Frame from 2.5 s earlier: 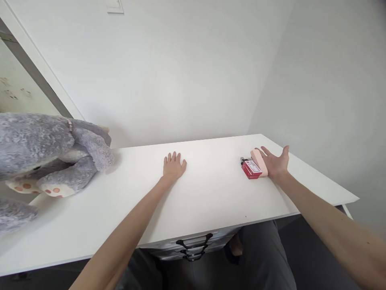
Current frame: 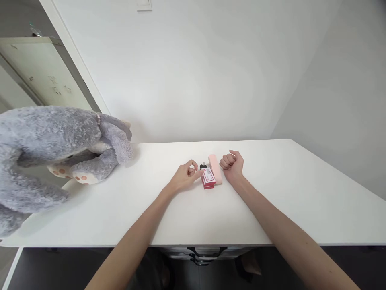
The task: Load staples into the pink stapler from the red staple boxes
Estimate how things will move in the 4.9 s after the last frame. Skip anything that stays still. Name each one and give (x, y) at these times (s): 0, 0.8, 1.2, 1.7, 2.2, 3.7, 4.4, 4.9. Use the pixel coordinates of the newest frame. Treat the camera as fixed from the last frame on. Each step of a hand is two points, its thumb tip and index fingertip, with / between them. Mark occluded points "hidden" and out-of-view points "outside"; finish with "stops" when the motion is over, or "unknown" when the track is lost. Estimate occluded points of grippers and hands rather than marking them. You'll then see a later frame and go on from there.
red and white staple box: (208, 175) (208, 174) (207, 174) (168, 166) (163, 164) (140, 162) (146, 166) hidden
red and white staple box: (208, 179) (208, 178) (207, 178) (170, 170) (165, 168) (156, 167) (156, 167) (159, 170)
red and white staple box: (209, 184) (209, 184) (208, 183) (171, 174) (167, 170) stops
left hand: (202, 172)/(196, 173) (210, 190)/(201, 169) (208, 189)/(201, 168) (170, 178)/(161, 160) (167, 173)/(158, 159) (148, 164)/(138, 158) (149, 170)/(145, 162) (168, 177)/(167, 163)

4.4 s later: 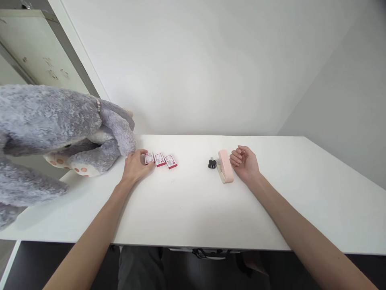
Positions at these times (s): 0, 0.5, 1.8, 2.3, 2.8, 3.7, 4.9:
pink stapler: (225, 166) (225, 166) (223, 165) (222, 166) (217, 164) (211, 167) (212, 168)
red and white staple box: (149, 159) hidden (156, 164) stops
black binder clip: (212, 164) (212, 164) (209, 165) (186, 156) (184, 156) (180, 156) (180, 156)
left hand: (152, 162)/(148, 154) (173, 171)/(172, 155) (207, 175)/(212, 160) (187, 164)/(189, 153) (192, 165)/(194, 158) (206, 171)/(204, 169) (208, 178)/(203, 177)
right hand: (236, 147)/(244, 153) (236, 147)/(243, 154) (224, 150)/(229, 160) (220, 154)/(226, 157) (210, 165)/(210, 159) (207, 170)/(204, 165) (210, 165)/(203, 160)

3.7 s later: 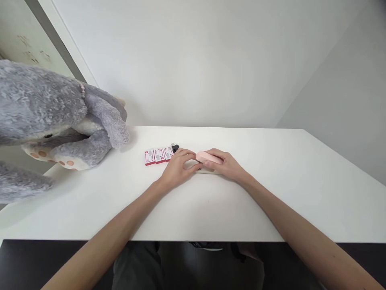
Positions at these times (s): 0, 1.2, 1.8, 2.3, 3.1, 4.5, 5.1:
silver strip of staples: hidden hidden hidden hidden hidden (197, 164) (182, 152)
left hand: (203, 165)/(201, 163) (205, 172)/(200, 170) (203, 168)/(204, 166) (201, 170)/(207, 170) (203, 171)/(206, 172) (197, 168)/(200, 168) (181, 154)/(180, 153)
right hand: (205, 163)/(201, 158) (208, 158)/(201, 153) (209, 157)/(203, 156) (208, 158)/(202, 157) (208, 160)/(199, 157) (210, 158)/(203, 157) (207, 155)/(203, 149)

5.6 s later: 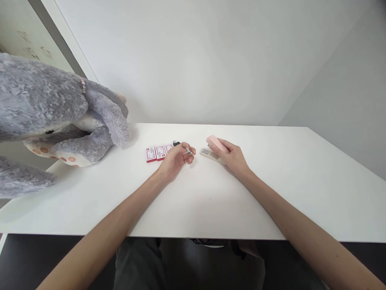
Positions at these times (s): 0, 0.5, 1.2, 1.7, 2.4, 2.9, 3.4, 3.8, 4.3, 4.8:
pink stapler: (216, 149) (207, 151) (207, 150) (199, 140) (191, 135) (190, 140) stops
red and white staple box: (169, 149) (169, 149) (169, 149) (169, 149) (169, 149) hidden hidden hidden (190, 158) (197, 166)
silver strip of staples: (188, 151) (200, 155) (216, 141) (225, 135) (225, 135) (225, 135) (224, 136) (224, 136) (221, 138) (209, 159)
left hand: (187, 152)/(187, 151) (201, 158)/(199, 158) (202, 159)/(198, 159) (201, 168)/(212, 159) (196, 162)/(201, 142) (191, 159)/(193, 139) (182, 154)/(172, 139) (183, 154)/(176, 142) (200, 159)/(194, 144) (211, 178)/(201, 152)
right hand: (211, 146)/(210, 141) (211, 151)/(208, 148) (217, 144)/(216, 146) (225, 138)/(223, 140) (225, 138)/(223, 141) (225, 139)/(224, 141) (224, 139)/(224, 140) (224, 139)/(224, 141) (222, 141)/(221, 143) (212, 159)/(209, 160)

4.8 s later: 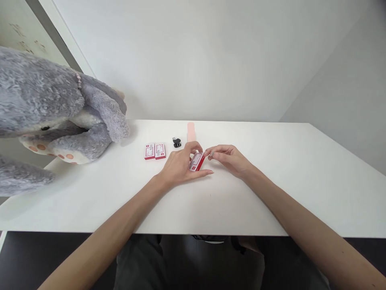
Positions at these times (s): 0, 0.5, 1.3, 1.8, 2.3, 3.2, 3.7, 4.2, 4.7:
red and white staple box: (198, 162) (197, 158) (200, 147) (203, 153) (205, 158) (209, 170) (211, 174) stops
silver strip of staples: (210, 155) (208, 154) (212, 145) (216, 142) (212, 146) (205, 153) (204, 155) hidden hidden
left hand: (211, 175)/(201, 148) (212, 175)/(203, 147) (203, 156)/(202, 139) (206, 160)/(207, 144) (210, 160)/(210, 150) (209, 168)/(217, 171) (211, 174)/(213, 177) (212, 176)/(220, 176) (213, 177)/(218, 180)
right hand: (212, 155)/(210, 156) (211, 154)/(207, 154) (214, 146)/(211, 147) (218, 144)/(214, 148) (214, 146)/(213, 149) (209, 152)/(205, 152) (206, 157)/(209, 154) (210, 148)/(205, 154) (207, 158)/(207, 162)

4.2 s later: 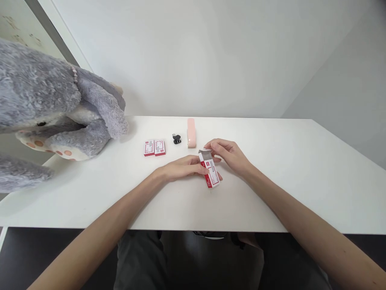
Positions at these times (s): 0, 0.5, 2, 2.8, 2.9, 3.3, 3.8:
pink stapler: (192, 133) (192, 133) (192, 133) (192, 133) (192, 133) (191, 128) (186, 126)
red and white staple box: (210, 172) (210, 173) (178, 145) (182, 151) hidden hidden hidden
left hand: (212, 173)/(220, 172) (213, 174)/(218, 176) (177, 134)/(178, 136) (194, 153)/(196, 139) (196, 155)/(201, 141) (192, 153)/(199, 139) (191, 151)/(195, 135)
right hand: (210, 144)/(205, 151) (207, 155)/(206, 158) (216, 141)/(215, 142) (213, 143)/(212, 144) stops

